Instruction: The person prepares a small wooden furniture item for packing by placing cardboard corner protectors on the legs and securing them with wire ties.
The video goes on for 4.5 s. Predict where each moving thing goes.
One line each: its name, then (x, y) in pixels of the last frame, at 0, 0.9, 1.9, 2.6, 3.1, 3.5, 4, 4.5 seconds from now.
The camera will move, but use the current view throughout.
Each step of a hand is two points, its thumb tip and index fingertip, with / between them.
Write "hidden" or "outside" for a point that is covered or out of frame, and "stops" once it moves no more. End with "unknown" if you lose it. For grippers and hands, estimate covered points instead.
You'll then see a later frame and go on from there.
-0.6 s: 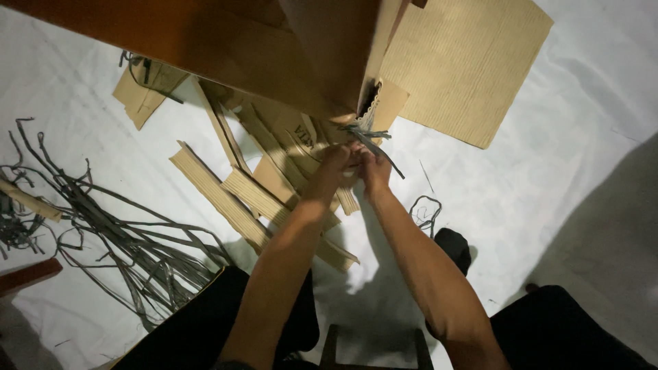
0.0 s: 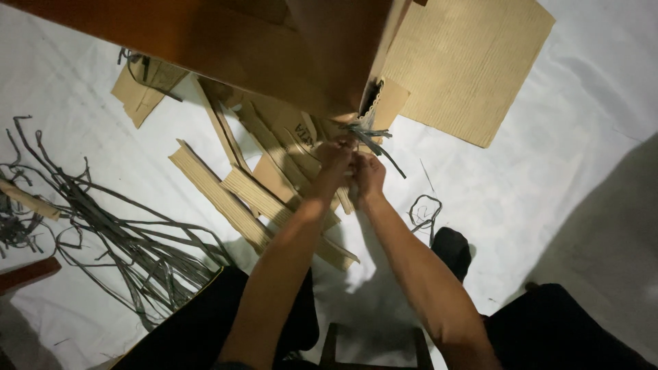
grey wire tie: (354, 154) (360, 152) (366, 152) (365, 151) (367, 149) (368, 150) (370, 146) (377, 125)
left hand: (354, 143)/(350, 150) (350, 136)/(354, 153) (366, 148)/(361, 155) (366, 141)/(359, 152) (367, 146)/(355, 159) (363, 148)/(358, 155) (352, 142)/(350, 148) (312, 119)/(311, 121)
right hand: (359, 153)/(355, 157) (363, 147)/(362, 151) (371, 148)/(374, 142) (368, 148)/(372, 146) (369, 143)/(370, 145) (369, 143)/(367, 145) (388, 139)/(388, 144) (440, 102)/(443, 106)

